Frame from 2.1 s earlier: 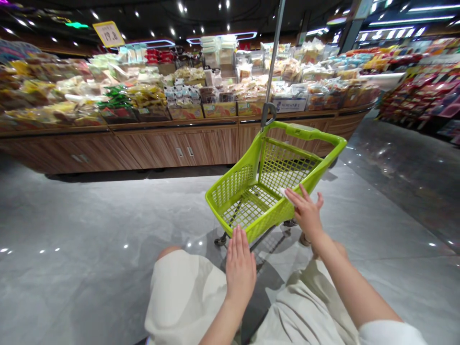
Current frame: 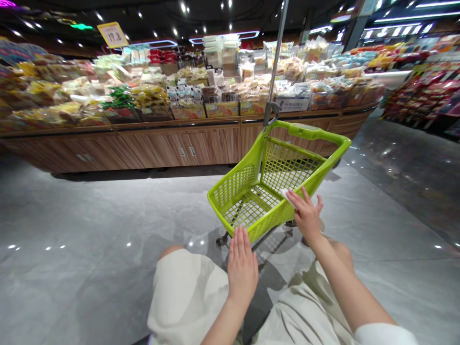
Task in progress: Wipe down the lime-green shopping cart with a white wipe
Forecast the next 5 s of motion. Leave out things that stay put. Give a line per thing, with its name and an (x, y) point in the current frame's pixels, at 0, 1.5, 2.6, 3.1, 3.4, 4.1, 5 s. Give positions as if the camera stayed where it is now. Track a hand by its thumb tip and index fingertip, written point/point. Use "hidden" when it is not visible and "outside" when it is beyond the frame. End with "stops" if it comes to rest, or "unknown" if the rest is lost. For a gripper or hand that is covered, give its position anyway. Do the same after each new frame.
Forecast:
white wipe: (285, 194) (263, 209) (276, 197) (275, 199) (245, 223) (274, 199) (248, 223)
right hand: (296, 210)/(283, 193) (282, 221)/(264, 212) (291, 211)/(275, 200) (288, 215)/(274, 200) (260, 237)/(244, 226) (287, 214)/(273, 201) (268, 234)/(250, 227)

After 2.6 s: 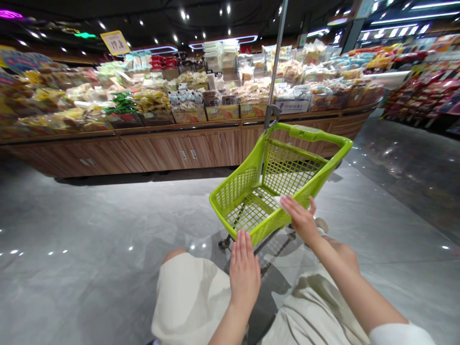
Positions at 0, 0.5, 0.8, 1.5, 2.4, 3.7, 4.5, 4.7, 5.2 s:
white wipe: (279, 199) (278, 201) (248, 226) (277, 201) (251, 226) (265, 210) (275, 198) (269, 202) (326, 165)
left hand: (253, 255)/(248, 233) (254, 255)/(247, 233) (253, 256)/(247, 234) (253, 255)/(247, 233) (252, 256)/(247, 233) (254, 256)/(248, 233) (234, 249)/(231, 232) (246, 242)/(238, 223) (277, 226)/(276, 203)
right hand: (294, 214)/(278, 202) (291, 217)/(277, 202) (264, 240)/(247, 229) (290, 217)/(276, 203) (272, 237)/(253, 230) (280, 229)/(265, 212) (285, 217)/(274, 199) (282, 219)/(269, 202) (337, 180)/(323, 167)

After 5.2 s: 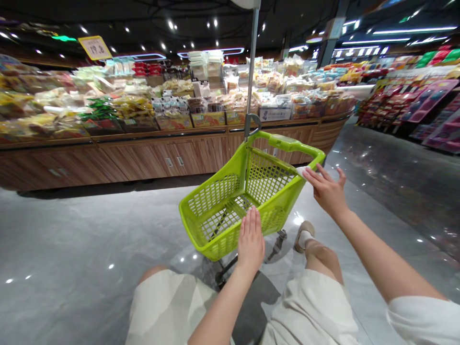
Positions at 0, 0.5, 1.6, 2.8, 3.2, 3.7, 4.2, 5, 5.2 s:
white wipe: (303, 172) (284, 179) (274, 191) (277, 189) (261, 205) (262, 204) (262, 203) (286, 180) (264, 199)
right hand: (314, 186)/(300, 174) (292, 196)/(279, 182) (287, 203)/(273, 190) (292, 199)/(273, 191) (278, 213)/(261, 204) (279, 213)/(261, 204) (280, 212)/(262, 202) (293, 195)/(281, 180) (281, 210)/(263, 200)

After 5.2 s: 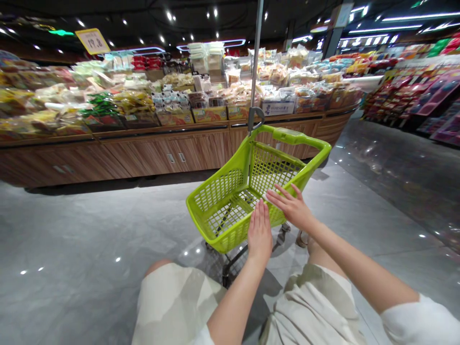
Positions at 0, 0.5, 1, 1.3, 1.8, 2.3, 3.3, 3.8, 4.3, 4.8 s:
white wipe: (268, 194) (272, 191) (282, 180) (273, 188) (265, 196) (264, 197) (279, 184) (286, 178) (291, 175) (298, 168)
right hand: (285, 205)/(267, 195) (290, 202)/(272, 191) (298, 191)/(280, 180) (288, 198)/(272, 186) (284, 204)/(265, 194) (282, 206)/(264, 196) (294, 195)/(278, 184) (301, 190)/(283, 178) (303, 189)/(288, 175) (307, 184)/(294, 169)

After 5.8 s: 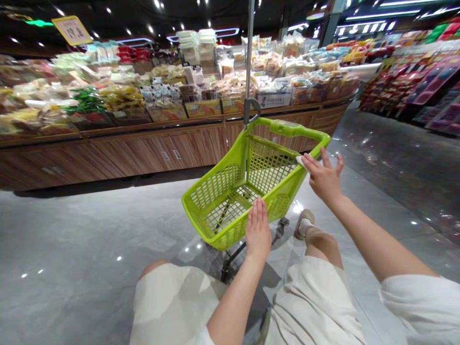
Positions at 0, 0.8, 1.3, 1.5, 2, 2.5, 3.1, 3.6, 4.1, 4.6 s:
white wipe: (300, 160) (278, 181) (284, 177) (286, 179) (284, 182) (280, 185) (254, 202) (252, 201) (276, 187) (274, 188)
left hand: (264, 223)/(262, 202) (261, 225)/(262, 203) (258, 228)/(259, 207) (259, 230)/(259, 208) (256, 231)/(256, 209) (255, 229)/(254, 207) (254, 229)/(253, 207) (255, 229)/(253, 207) (259, 224)/(256, 202) (258, 226)/(258, 204)
right hand: (309, 175)/(298, 160) (294, 192)/(277, 180) (297, 195)/(280, 179) (299, 197)/(285, 177) (294, 201)/(281, 180) (291, 203)/(278, 182) (271, 215)/(254, 199) (267, 215)/(251, 199) (286, 206)/(273, 187) (289, 204)/(274, 186)

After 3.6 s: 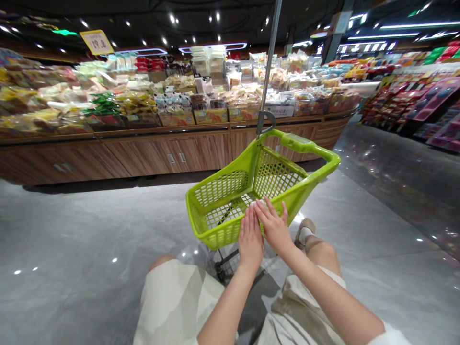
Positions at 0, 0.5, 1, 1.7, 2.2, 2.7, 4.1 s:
white wipe: (254, 205) (277, 193) (276, 194) (276, 195) (281, 192) (287, 189) (280, 192)
left hand: (257, 232)/(255, 210) (260, 227)/(259, 206) (260, 229)/(261, 208) (272, 229)/(263, 209) stops
right hand: (268, 219)/(254, 203) (287, 211)/(275, 193) (290, 209)/(276, 192) (294, 209)/(278, 194) (298, 207)/(282, 191) (298, 204)/(284, 189) (296, 206)/(279, 191)

